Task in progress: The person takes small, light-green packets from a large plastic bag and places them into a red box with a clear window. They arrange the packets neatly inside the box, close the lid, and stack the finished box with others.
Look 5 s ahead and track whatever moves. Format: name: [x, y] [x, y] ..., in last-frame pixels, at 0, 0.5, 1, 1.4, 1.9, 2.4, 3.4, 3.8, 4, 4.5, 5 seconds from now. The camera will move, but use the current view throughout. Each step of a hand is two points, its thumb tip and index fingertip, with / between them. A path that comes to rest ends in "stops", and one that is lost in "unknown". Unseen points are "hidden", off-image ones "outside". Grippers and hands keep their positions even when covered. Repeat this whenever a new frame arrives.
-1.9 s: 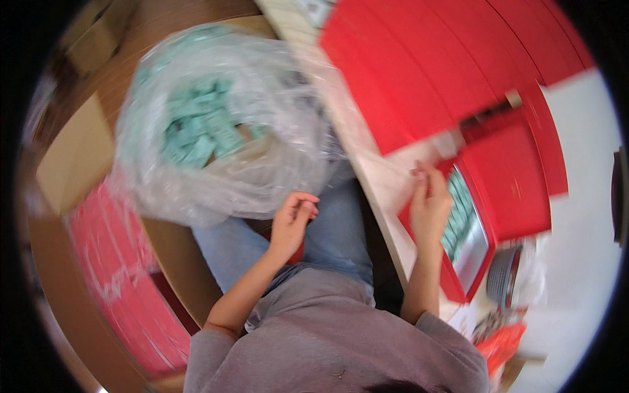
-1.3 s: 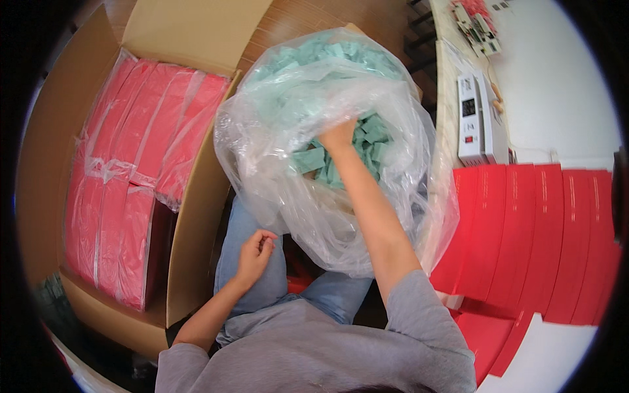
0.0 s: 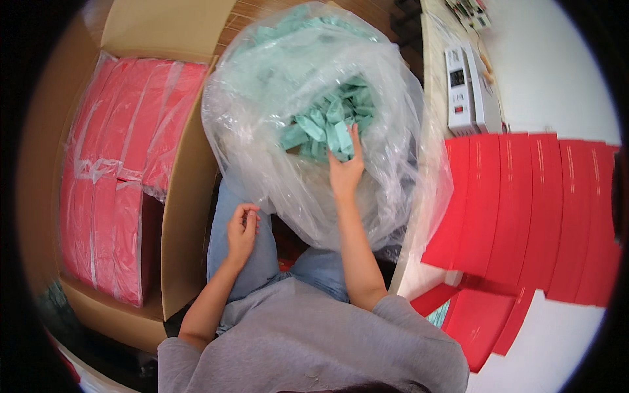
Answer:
bunch of light-green packets: [339, 140] [318, 180] [292, 148] [282, 142] [317, 201] [311, 212] [311, 223] [304, 235] [304, 230] [285, 194] [281, 203]
left hand: [254, 212]/[258, 209] [311, 162]/[313, 157] [315, 158]/[292, 141] [295, 156]/[271, 141] [302, 178]/[319, 175] [319, 228]/[310, 186] [303, 196]/[306, 193] [301, 199]/[317, 212] [296, 197]/[309, 214] [260, 179]/[289, 177] [253, 185]/[290, 189]
right hand: [329, 151]/[345, 127] [308, 196]/[331, 169] [348, 176]/[351, 171] [343, 181]/[355, 172] [330, 224]/[333, 205] [321, 219]/[335, 191] [334, 214]/[346, 182] [325, 220]/[330, 196] [329, 207]/[328, 187] [298, 230]/[313, 202] [287, 226]/[300, 212]

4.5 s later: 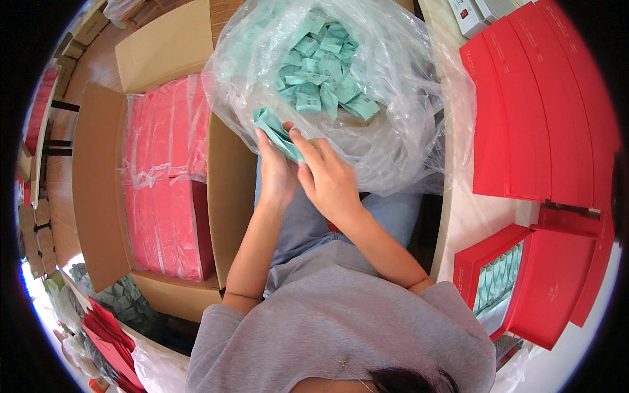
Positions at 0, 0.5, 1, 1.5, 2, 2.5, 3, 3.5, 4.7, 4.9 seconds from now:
bunch of light-green packets: [279, 136] [279, 146] [266, 141] [293, 144] [301, 143] [298, 158] [283, 168] [283, 157] [402, 188] [459, 262]
left hand: [255, 130]/[288, 123] [251, 137]/[289, 132] [269, 135]/[272, 113] [297, 126]/[293, 122] [323, 154]/[283, 110] [289, 141]/[314, 135] [267, 142]/[300, 138] [258, 136]/[291, 131] [413, 217]/[413, 163] [431, 295]/[460, 228]
right hand: [300, 166]/[297, 132] [288, 165]/[298, 149] [321, 119]/[330, 119] [330, 137]/[327, 118] [310, 140]/[309, 116] [323, 126]/[319, 104] [298, 134]/[290, 122] [317, 82]/[317, 74] [418, 209]/[401, 193] [463, 293]/[470, 271]

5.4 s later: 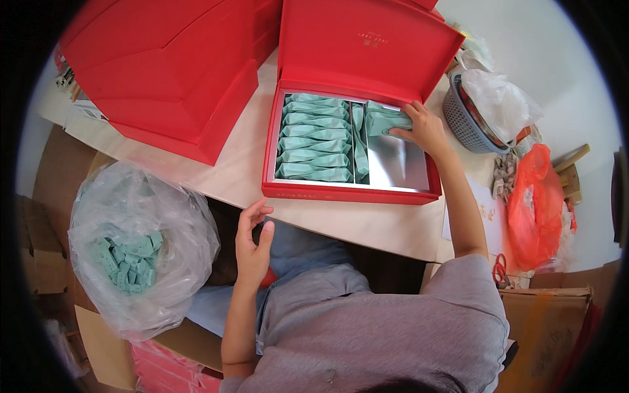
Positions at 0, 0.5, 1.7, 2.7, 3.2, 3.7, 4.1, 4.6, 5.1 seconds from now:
bunch of light-green packets: [386, 120] [387, 133] stops
bunch of light-green packets: hidden hidden [167, 286] [177, 285] [173, 287] [168, 302] [164, 302] [164, 319] [164, 295]
left hand: [272, 224]/[264, 201] [250, 227]/[249, 212] [161, 297]/[160, 295] [162, 291]/[165, 267] [188, 275]/[159, 275] [156, 288]/[163, 290] [154, 291]/[163, 290] [152, 319]/[142, 327] [150, 309]/[152, 288]
right hand: [394, 131]/[408, 111] [409, 133]/[414, 106] [178, 274]/[166, 283] [165, 274]/[176, 276] [167, 283]/[154, 277] [189, 300]/[180, 298] [186, 303]/[184, 303] [186, 309]/[191, 298] [175, 303]/[167, 286]

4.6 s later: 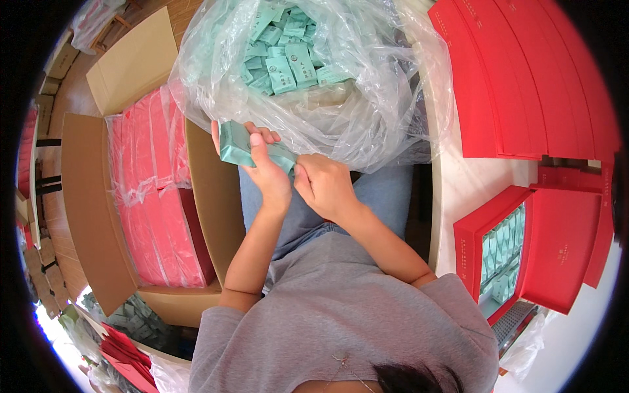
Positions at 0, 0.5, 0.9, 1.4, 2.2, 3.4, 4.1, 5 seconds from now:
bunch of light-green packets: [255, 149] [291, 136] [259, 141] [250, 151] [253, 147] [258, 139] [272, 127] [274, 128]
left hand: [251, 136]/[219, 119] [255, 121]/[283, 110] [222, 128]/[257, 133] [212, 142]/[246, 139] [234, 127]/[260, 127] [258, 129]/[265, 120] [280, 112]/[268, 109] [266, 115]/[257, 112]
right hand: [289, 174]/[305, 172] [294, 160]/[309, 139] [300, 172]/[306, 173] [295, 178]/[304, 178] [282, 189]/[279, 178] [322, 76]/[327, 63] [288, 132]/[282, 115] [295, 106]/[294, 106]

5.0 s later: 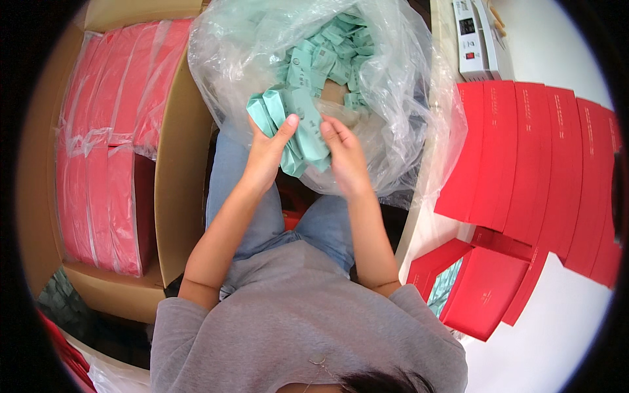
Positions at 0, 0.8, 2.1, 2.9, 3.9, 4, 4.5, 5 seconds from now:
bunch of light-green packets: [289, 131] [299, 153] [426, 317] [419, 314] hidden hidden hidden hidden
left hand: [295, 118]/[272, 103] [248, 130]/[299, 119] [424, 266]/[431, 259] [410, 256]/[412, 259] [297, 158]/[301, 151] [290, 152]/[294, 146] [279, 128]/[282, 121] [276, 123]/[281, 118]
right hand: [324, 121]/[316, 116] [326, 221]/[350, 214] [419, 325]/[434, 322] [407, 319]/[435, 321] [315, 78]/[333, 68] [309, 67]/[331, 48] [308, 74]/[320, 54] [332, 67]/[351, 46]

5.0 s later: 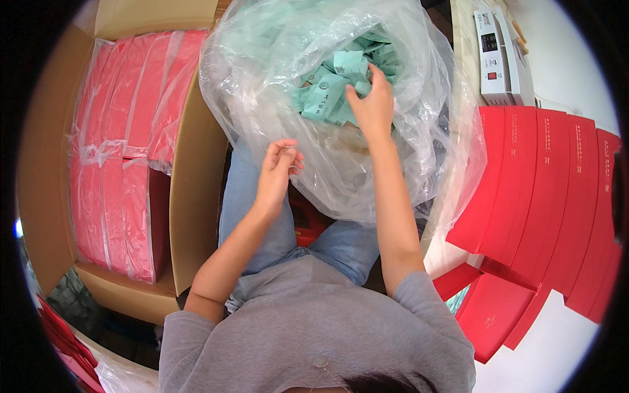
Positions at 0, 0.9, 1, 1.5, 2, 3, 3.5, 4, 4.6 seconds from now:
bunch of light-green packets: [354, 72] [308, 166] [324, 175] [331, 178] [318, 206] [315, 194] [295, 165] [291, 168] [308, 172]
left hand: [291, 149]/[297, 142] [298, 147]/[321, 138] [312, 156]/[335, 146] [314, 162]/[329, 152] [314, 159]/[338, 182] [297, 159]/[316, 148] [298, 156]/[311, 139] [290, 147]/[311, 150] [327, 181]/[304, 132]
right hand: [350, 89]/[370, 67] [363, 197]/[384, 184] [328, 212]/[346, 194] [327, 200]/[336, 182] [335, 200]/[345, 173] [331, 193]/[330, 187] [325, 157]/[325, 159] [358, 123]/[364, 118] [326, 161]/[326, 146]

